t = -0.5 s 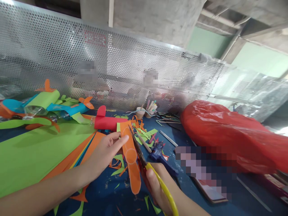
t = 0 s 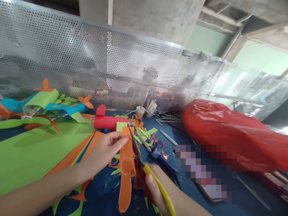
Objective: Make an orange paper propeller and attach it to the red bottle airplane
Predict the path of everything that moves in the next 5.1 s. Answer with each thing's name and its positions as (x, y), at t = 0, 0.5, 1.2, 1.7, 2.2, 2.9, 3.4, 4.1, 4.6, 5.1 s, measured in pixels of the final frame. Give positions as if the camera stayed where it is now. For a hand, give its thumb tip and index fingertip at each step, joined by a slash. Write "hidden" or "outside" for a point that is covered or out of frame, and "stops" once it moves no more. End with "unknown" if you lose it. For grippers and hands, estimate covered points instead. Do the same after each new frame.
orange paper propeller: hidden hidden (129, 169) (128, 169) (124, 166) (105, 156) (116, 146) (97, 149) (100, 153) (100, 152)
scissors with yellow and red handles: (142, 167) (143, 168) (143, 168) (143, 168) (143, 165) (142, 162) (146, 162) (140, 173) stops
right hand: (146, 172)/(137, 187) (145, 170)/(138, 186) (146, 167)/(137, 183) (146, 169)/(140, 184) (144, 168)/(148, 187) (141, 162)/(147, 180) (152, 160)/(147, 184) (149, 183)/(141, 198) (147, 190)/(138, 192) (146, 183)/(140, 191)

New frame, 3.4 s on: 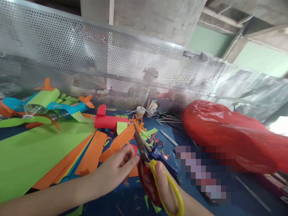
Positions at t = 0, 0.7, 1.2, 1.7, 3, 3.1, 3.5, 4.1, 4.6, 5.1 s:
orange paper propeller: (117, 146) (98, 148) (101, 153) (101, 151) (104, 130) (104, 131) (104, 130) (107, 125) (108, 124) (108, 123)
scissors with yellow and red handles: (147, 162) (141, 172) (142, 172) (142, 171) (143, 170) stops
left hand: (140, 156)/(136, 164) (127, 138)/(123, 155) (129, 141)/(124, 161) (132, 140)/(124, 161) (129, 138)/(124, 153) (130, 138)/(124, 153) (129, 137)/(124, 152) (129, 136)/(123, 149) (128, 136)/(122, 150) (125, 131)/(119, 145)
right hand: (153, 160)/(148, 184) (150, 182)/(142, 198) (148, 190)/(139, 191) (147, 182)/(140, 190) (147, 176)/(146, 192) (147, 176)/(145, 191) (147, 175)/(147, 193) (146, 171)/(147, 189) stops

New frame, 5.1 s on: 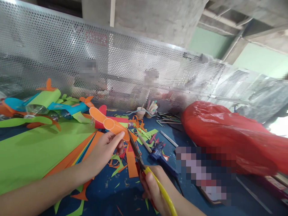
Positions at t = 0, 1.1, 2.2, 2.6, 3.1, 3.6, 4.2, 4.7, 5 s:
orange paper propeller: (109, 124) (115, 127) (117, 124) (118, 123) (119, 123) (119, 123) (120, 122) (120, 124) (124, 128)
left hand: (125, 131)/(120, 146) (129, 137)/(123, 151) (128, 137)/(124, 147) (129, 137)/(123, 147) (128, 136)/(124, 146) (125, 132)/(120, 143) (125, 131)/(120, 143) (126, 131)/(121, 142) (129, 136)/(126, 147)
right hand: (144, 172)/(147, 190) (146, 171)/(143, 187) (145, 168)/(146, 185) (144, 167)/(148, 186) (144, 167)/(148, 185) (143, 168)/(148, 185) (143, 168)/(148, 186) (145, 173)/(144, 188) (147, 174)/(141, 188)

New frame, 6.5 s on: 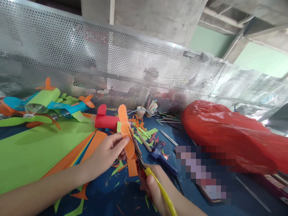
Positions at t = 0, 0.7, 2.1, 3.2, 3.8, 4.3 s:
orange paper propeller: (125, 128) (125, 129) (124, 129) (127, 133) (130, 138) (130, 143)
left hand: (130, 137)/(127, 148) (129, 136)/(127, 148) (127, 132)/(125, 142) (129, 137)/(126, 148) (133, 142)/(129, 156) (136, 147)/(131, 162)
right hand: (146, 175)/(146, 188) (146, 173)/(148, 187) (145, 173)/(149, 185) (150, 171)/(138, 188) (151, 171)/(130, 181) unknown

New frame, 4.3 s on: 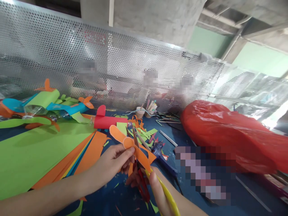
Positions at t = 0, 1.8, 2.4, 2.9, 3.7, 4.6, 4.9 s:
orange paper propeller: (129, 143) (129, 141) (128, 140) (127, 140) (117, 125) (148, 151) (156, 141)
scissors with yellow and red handles: hidden hidden (145, 166) (144, 166) (133, 163) (124, 173) (123, 173)
left hand: (135, 148)/(130, 162) (133, 145)/(131, 160) (131, 145)/(126, 161) (129, 144)/(125, 158) (120, 130)/(118, 135) (133, 166)/(131, 158) outside/(150, 199)

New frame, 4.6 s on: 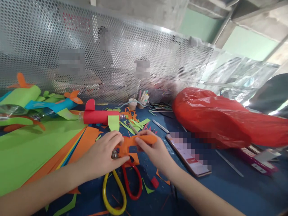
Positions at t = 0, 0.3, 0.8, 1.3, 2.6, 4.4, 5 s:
orange paper propeller: (140, 140) (147, 129) (137, 145) (136, 169) (137, 163) stops
scissors with yellow and red handles: (118, 163) (117, 163) (112, 155) (108, 148) (106, 150) stops
blue hot glue gun: (149, 143) (149, 143) (149, 143) (149, 143) (159, 154) (154, 160) (161, 129)
left hand: (126, 156)/(124, 148) (135, 214)/(143, 182) (115, 196)/(131, 185) (112, 170)/(120, 171) (132, 202)/(138, 172) (132, 204)/(137, 173) (129, 180)/(133, 160)
right hand: (135, 137)/(138, 138) (147, 125)/(150, 126) (137, 141)/(139, 137) (139, 165)/(137, 165) (155, 164)/(157, 168) (154, 167)/(157, 171) (161, 123)/(157, 136)

